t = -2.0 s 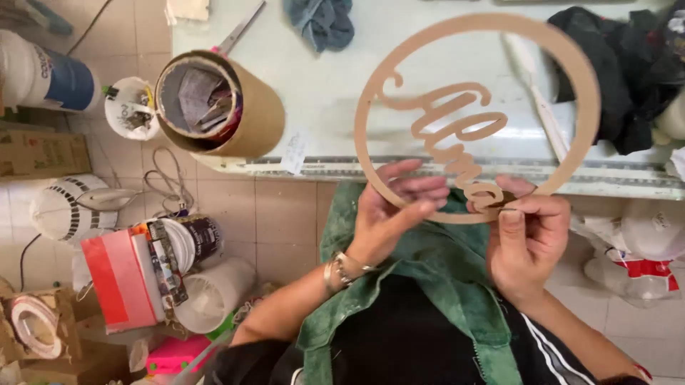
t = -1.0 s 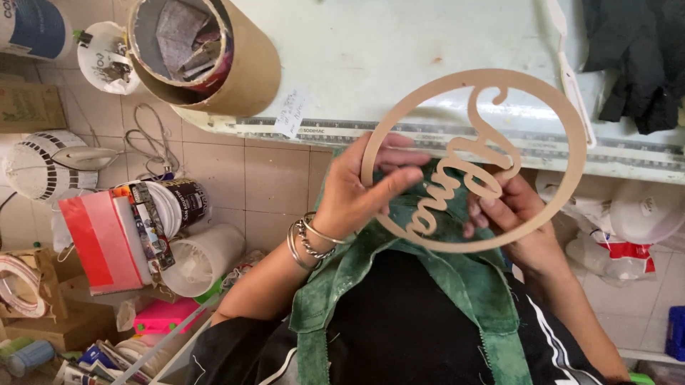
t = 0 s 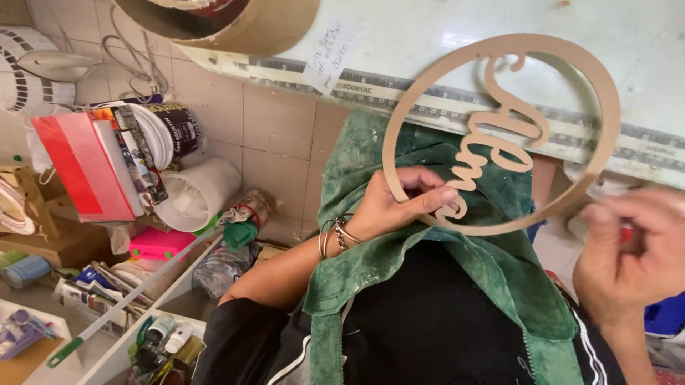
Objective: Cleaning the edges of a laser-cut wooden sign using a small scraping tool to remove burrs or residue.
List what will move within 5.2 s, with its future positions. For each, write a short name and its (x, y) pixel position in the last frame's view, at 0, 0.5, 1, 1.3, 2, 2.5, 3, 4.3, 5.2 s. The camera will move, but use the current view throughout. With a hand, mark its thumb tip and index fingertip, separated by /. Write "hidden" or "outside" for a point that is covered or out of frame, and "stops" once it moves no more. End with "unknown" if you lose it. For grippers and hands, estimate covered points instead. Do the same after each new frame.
round wooden "Alma" sign: (501, 135) (499, 142) (509, 149) (505, 134) (515, 136) (452, 263) (555, 167) (560, 138) (562, 166)
small folded gray sandpaper scraper: (595, 196) (469, 171) (464, 179) (474, 176) (467, 193) (504, 210) (546, 229) hidden (523, 198)
left hand: (449, 197)/(452, 198) (449, 199)/(469, 177) (461, 209)/(469, 180) (463, 211)/(467, 180) (466, 211)/(467, 209) (425, 289)/(443, 296) (481, 217)/(504, 211) (481, 198)/(509, 183) (489, 207)/(491, 177)
right hand: (601, 203)/(603, 202) (475, 171)/(488, 178) (470, 180)/(479, 193) (482, 179)/(490, 190) (482, 200)/(481, 200) (447, 302)/(451, 313) (558, 234)/(568, 234) (619, 214)/(656, 195) (516, 204)/(522, 214)

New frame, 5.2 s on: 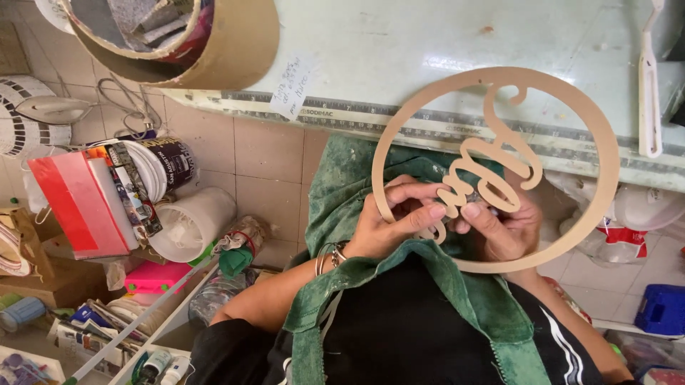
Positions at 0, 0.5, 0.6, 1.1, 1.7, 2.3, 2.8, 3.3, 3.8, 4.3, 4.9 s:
round wooden "Alma" sign: (496, 170) (500, 168) (499, 165) (480, 164) (483, 180) (483, 196) (476, 197) (470, 198) (479, 200) (478, 206) (480, 208)
small folded gray sandpaper scraper: (471, 201) (477, 202) (487, 200) (514, 188) (479, 199) (475, 220) (483, 216) (492, 212) (510, 216) (527, 220) (515, 215)
left hand: (438, 211)/(439, 184) (447, 211)/(457, 187) (444, 211)/(455, 184) (414, 181)/(438, 168) (458, 202)/(447, 205) (456, 225)/(446, 224) (453, 229)/(440, 226) (454, 227)/(451, 214) (460, 222)/(453, 216) (462, 233)/(454, 223) (463, 238)/(457, 231)
right hand: (465, 207)/(473, 216) (477, 202)/(477, 196) (494, 198)/(488, 185) (517, 191)/(520, 192) (493, 193)/(495, 198) (483, 218)/(488, 215) (477, 218)/(483, 217) (489, 215)/(501, 220) (487, 213)/(490, 221) (544, 218)/(522, 221) (528, 209)/(513, 215)

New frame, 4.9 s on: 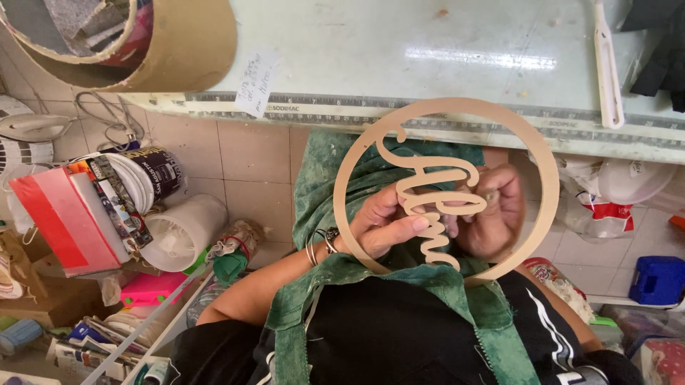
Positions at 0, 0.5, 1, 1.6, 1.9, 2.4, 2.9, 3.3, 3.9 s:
small folded gray sandpaper scraper: (485, 197) (472, 208) (458, 219) (458, 219) (457, 217) (455, 215) (456, 205) (455, 209) (449, 207)
left hand: (431, 223)/(424, 217) (429, 225)/(427, 216) (426, 230)/(427, 221) (425, 236)/(423, 225) (423, 237)/(419, 226) (425, 234)/(422, 225) (418, 228)/(416, 218) stops
right hand: (497, 190)/(483, 197) (464, 203)/(459, 209) (471, 210)/(467, 212) (470, 203)/(466, 207) (469, 186)/(473, 189) (459, 210)/(465, 198) (444, 200)/(450, 195) (448, 209)/(444, 207) (435, 194)/(428, 202)

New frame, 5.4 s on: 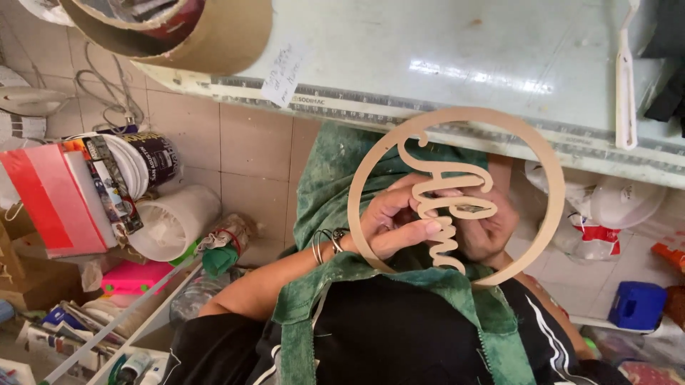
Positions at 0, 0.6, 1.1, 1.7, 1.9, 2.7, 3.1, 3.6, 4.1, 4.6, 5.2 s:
round wooden "Alma" sign: (456, 198) (459, 195) (459, 195) (440, 175) (444, 175) (466, 199) (469, 206) (460, 194) (471, 198) (467, 207) (468, 216)
small folded gray sandpaper scraper: (469, 209) (480, 212) (477, 210) (556, 175) (562, 194) (507, 225) (497, 242) (506, 193) (493, 199) hidden hidden
left hand: (436, 227)/(434, 217) (439, 228)/(436, 218) (440, 227)/(438, 217) (425, 210)/(435, 207) (437, 213)/(442, 211) (456, 227)/(446, 226) (458, 234)/(447, 233) (451, 222)/(462, 194) (457, 223)/(462, 220) (455, 228)/(449, 223) (457, 237)/(451, 230)
right hand: (458, 195)/(453, 205) (471, 204)/(466, 198) (460, 199)/(455, 202) (549, 183)/(558, 181) (571, 204)/(573, 191) (505, 186)/(503, 232) (493, 206)/(496, 251) (513, 204)/(504, 211) (519, 194)/(504, 193) (498, 219)/(489, 208) (515, 219)/(490, 218)

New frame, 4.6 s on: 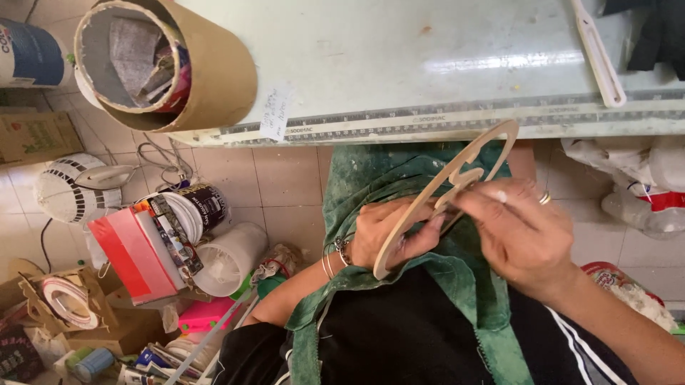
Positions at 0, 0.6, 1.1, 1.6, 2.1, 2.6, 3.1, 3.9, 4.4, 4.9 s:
round wooden "Alma" sign: (446, 198) (448, 206) (441, 194) (439, 190) (455, 206) (444, 192) (443, 157) (431, 204) stops
small folded gray sandpaper scraper: hidden hidden (502, 196) (457, 176) (488, 166) (524, 154) (537, 200) (471, 208) (466, 205) (471, 214)
left hand: (439, 219)/(432, 216) (440, 227)/(435, 222) (432, 220)/(444, 218) (438, 205)/(444, 188) (454, 219)/(456, 206) (437, 198)/(451, 199) (400, 168)/(343, 96) (406, 203)/(356, 181) stops
right hand: (470, 203)/(459, 195) (489, 201)/(465, 204) (505, 197)/(506, 192) (473, 182)/(473, 174) (489, 207)/(456, 201) (535, 149)/(527, 148) (558, 198)/(553, 198) (476, 208)/(460, 202) (483, 197)/(471, 197) (485, 227)/(466, 204)

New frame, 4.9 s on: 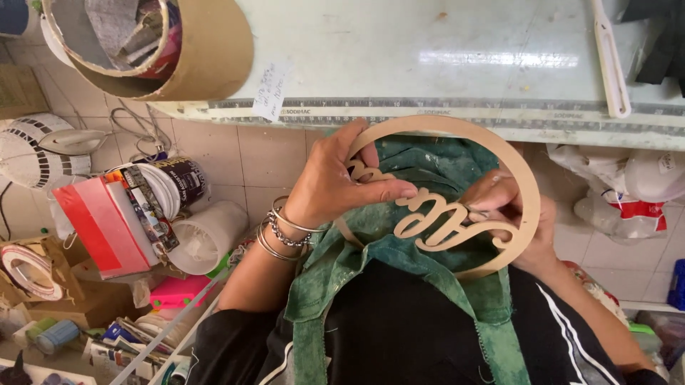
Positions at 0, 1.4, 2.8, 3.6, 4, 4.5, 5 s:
small folded gray sandpaper scraper: (476, 215) (466, 221) hidden (480, 218) (565, 169) hidden hidden
left hand: (410, 195)/(363, 170) (409, 196)/(377, 172) (411, 196)/(378, 170) (413, 204)/(378, 174) (407, 196)/(361, 176) (427, 202)/(385, 175) (420, 201)/(378, 175)
right hand: (490, 230)/(471, 204) (465, 219)/(465, 210) (498, 244)/(468, 224) (469, 227)/(465, 226) (588, 162)/(577, 167) (485, 233)/(475, 237) (508, 213)/(490, 212)

